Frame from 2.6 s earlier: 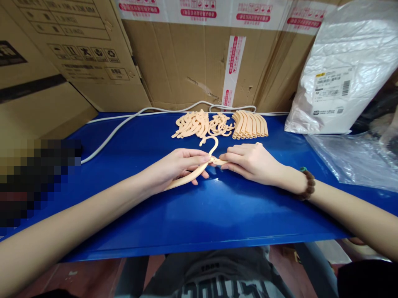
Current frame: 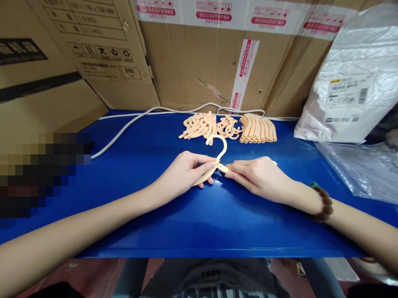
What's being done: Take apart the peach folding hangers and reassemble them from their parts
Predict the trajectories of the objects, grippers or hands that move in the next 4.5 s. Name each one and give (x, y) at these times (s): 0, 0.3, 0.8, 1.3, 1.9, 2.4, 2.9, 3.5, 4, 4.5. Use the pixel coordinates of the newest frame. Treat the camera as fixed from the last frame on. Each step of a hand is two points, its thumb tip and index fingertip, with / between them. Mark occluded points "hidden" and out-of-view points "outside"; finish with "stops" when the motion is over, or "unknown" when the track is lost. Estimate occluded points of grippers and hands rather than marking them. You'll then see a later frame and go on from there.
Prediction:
peach hanger body with hook: (222, 166) (222, 167) (227, 169) (220, 161) (227, 154) (226, 153) (236, 146) (241, 140) (238, 152) (238, 154)
peach curved hanger arm: (201, 178) (203, 179) (188, 175) (181, 164) (180, 169) (182, 169) (226, 187) (232, 170) (236, 171) (235, 171)
left hand: (219, 163)/(223, 170) (220, 165)/(224, 173) (218, 173)/(214, 173) (212, 162)/(203, 163) (213, 174)/(205, 174) (217, 174)/(209, 171) (226, 190)/(221, 185) (219, 168)/(222, 164) (216, 168)/(224, 166) (216, 157)/(217, 154)
right hand: (227, 174)/(235, 179) (226, 175)/(234, 179) (227, 175)/(231, 172) (231, 170)/(229, 161) (229, 171)/(221, 159) (230, 173)/(218, 159) (237, 159)/(237, 161) (249, 151)/(239, 150) (246, 153)/(241, 156) (236, 159)/(237, 159)

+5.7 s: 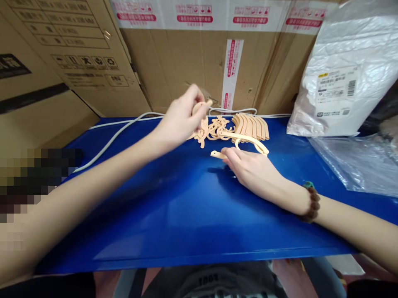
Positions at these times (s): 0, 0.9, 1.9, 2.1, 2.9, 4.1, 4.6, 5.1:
peach curved hanger arm: (235, 157) (232, 159) (230, 164) (231, 164) (230, 164) (230, 163) (230, 164) (230, 167)
small peach hanger end piece: (200, 108) (205, 157) (204, 163) (204, 162) (204, 163) (205, 164) (204, 164) (206, 167)
left hand: (209, 102)/(204, 107) (209, 157)/(206, 165) (214, 169)/(199, 170) (215, 170)/(198, 170) (213, 169)/(199, 170) (211, 168)/(199, 168) (211, 169)/(199, 170) (210, 171)/(202, 171)
right hand: (225, 161)/(224, 159) (223, 164)/(224, 159) (220, 170)/(221, 164) (220, 169)/(221, 163) (220, 169)/(220, 162) (221, 167)/(222, 162) (222, 168)/(224, 163) (220, 170)/(223, 165)

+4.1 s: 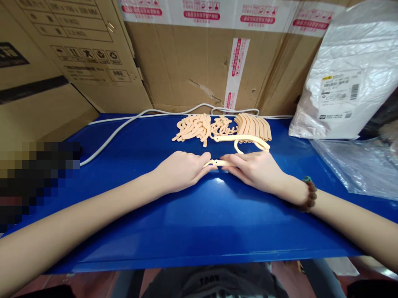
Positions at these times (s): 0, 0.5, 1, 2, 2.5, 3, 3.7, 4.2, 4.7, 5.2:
peach hanger body with hook: (246, 139) (246, 137) (244, 139) (240, 144) (241, 140) (240, 139) (239, 136) (236, 141) (235, 139) (243, 126)
peach curved hanger arm: (234, 163) (234, 164) (234, 167) (232, 166) (232, 166) (231, 169) (230, 160) (231, 159) (231, 172) (231, 170)
small peach hanger end piece: (208, 163) (208, 163) (210, 166) hidden hidden hidden (207, 164) (195, 162) (182, 159) (223, 154)
left hand: (214, 167)/(201, 167) (215, 168)/(202, 169) (213, 170)/(204, 170) (215, 167)/(202, 168) (216, 168)/(203, 171) (218, 175)/(204, 175) (214, 162)/(204, 164) (211, 162)/(206, 162) (207, 174)/(205, 177) (212, 166)/(218, 169)
right hand: (225, 167)/(225, 161) (226, 167)/(227, 163) (225, 170)/(227, 165) (225, 170)/(226, 169) (225, 170)/(227, 166) (226, 175)/(229, 168) (225, 164)/(225, 155) (236, 147)/(238, 150) (236, 143)/(234, 147) (243, 136)/(240, 133)

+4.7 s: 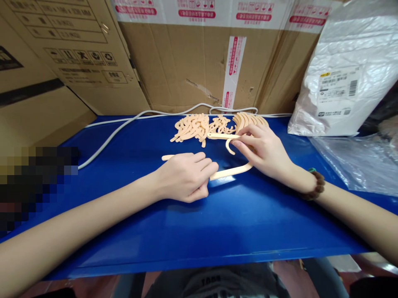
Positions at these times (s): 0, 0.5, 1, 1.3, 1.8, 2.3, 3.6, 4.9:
peach hanger body with hook: (234, 138) (241, 125) (239, 128) (237, 130) (236, 131) (228, 146) (207, 183) (207, 173)
peach curved hanger arm: (230, 172) (230, 170) (229, 169) (229, 170) (230, 168) (222, 170) (218, 159) (210, 152)
small peach hanger end piece: (180, 160) (221, 153) (218, 152) (220, 155) (215, 155) (211, 155) (220, 165) (219, 156)
left hand: (206, 174)/(204, 178) (211, 166)/(217, 169) (212, 173)/(214, 170) (217, 176)/(214, 172) (214, 172)/(221, 168) (209, 160)/(207, 157) (212, 166)/(216, 166) (186, 136)/(183, 135)
right hand: (234, 143)/(233, 146) (242, 135)/(238, 132) (241, 138)/(238, 136) (239, 141)/(237, 139) (238, 143)/(236, 142) (230, 157)/(228, 154) (225, 180)/(229, 178) (221, 179)/(227, 176)

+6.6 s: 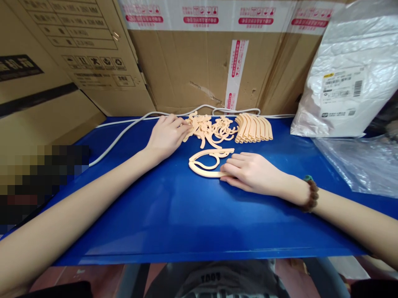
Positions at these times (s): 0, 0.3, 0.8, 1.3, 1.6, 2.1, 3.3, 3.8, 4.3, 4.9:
peach hanger body with hook: (209, 171) (209, 171) (209, 171) (209, 171) (209, 171) (209, 171) (212, 173) (217, 172) (218, 169) (219, 168)
small peach hanger end piece: (213, 144) (213, 144) (215, 145) (215, 146) (213, 145) hidden (246, 171) (240, 163) (239, 163) (243, 162)
left hand: (189, 129)/(191, 127) (206, 143)/(213, 138) (212, 139)/(209, 141) (212, 140)/(213, 141) (212, 139)/(216, 140) (229, 134)/(227, 135) (213, 170)/(219, 157) (217, 177)/(219, 175) (218, 172)/(220, 169) (218, 171)/(221, 169)
right hand: (221, 178)/(228, 176) (221, 178)/(229, 176) (221, 178)/(229, 176) (221, 178)/(228, 177) (221, 178)/(228, 177) (227, 157)/(232, 165) (234, 179)/(248, 170) (236, 164)/(246, 168) (237, 165)/(245, 173) (234, 166)/(241, 172)

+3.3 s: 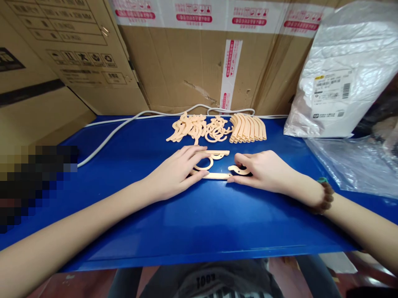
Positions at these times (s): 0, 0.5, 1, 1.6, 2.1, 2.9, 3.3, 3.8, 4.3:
peach hanger body with hook: (205, 173) (210, 172) (212, 169) (212, 168) (212, 168) (213, 169) (213, 168) (210, 188) (210, 190)
peach curved hanger arm: (209, 152) (211, 153) (213, 151) (214, 151) (214, 151) (215, 153) (215, 153) (198, 154) (201, 155)
small peach hanger end piece: (216, 156) (216, 156) (216, 155) (217, 154) (216, 155) (217, 157) (217, 157) (205, 151) (210, 152)
small peach hanger end piece: (239, 171) (233, 163) (232, 163) (236, 162) (236, 162) (234, 167) (236, 167) (252, 190) (245, 188)
left hand: (207, 170)/(212, 157) (211, 177)/(212, 175) (211, 172)/(214, 169) (211, 171)/(214, 169) (211, 172)/(216, 169) (211, 173)/(214, 173) (211, 172)/(214, 172) (210, 173)/(214, 162) (209, 172)/(211, 160)
right hand: (227, 178)/(242, 170) (230, 164)/(240, 168) (231, 164)/(239, 172) (227, 166)/(234, 172) (228, 166)/(234, 173) (229, 171)/(238, 171) (230, 169)/(236, 168) (235, 209)/(246, 189) (229, 193)/(228, 179)

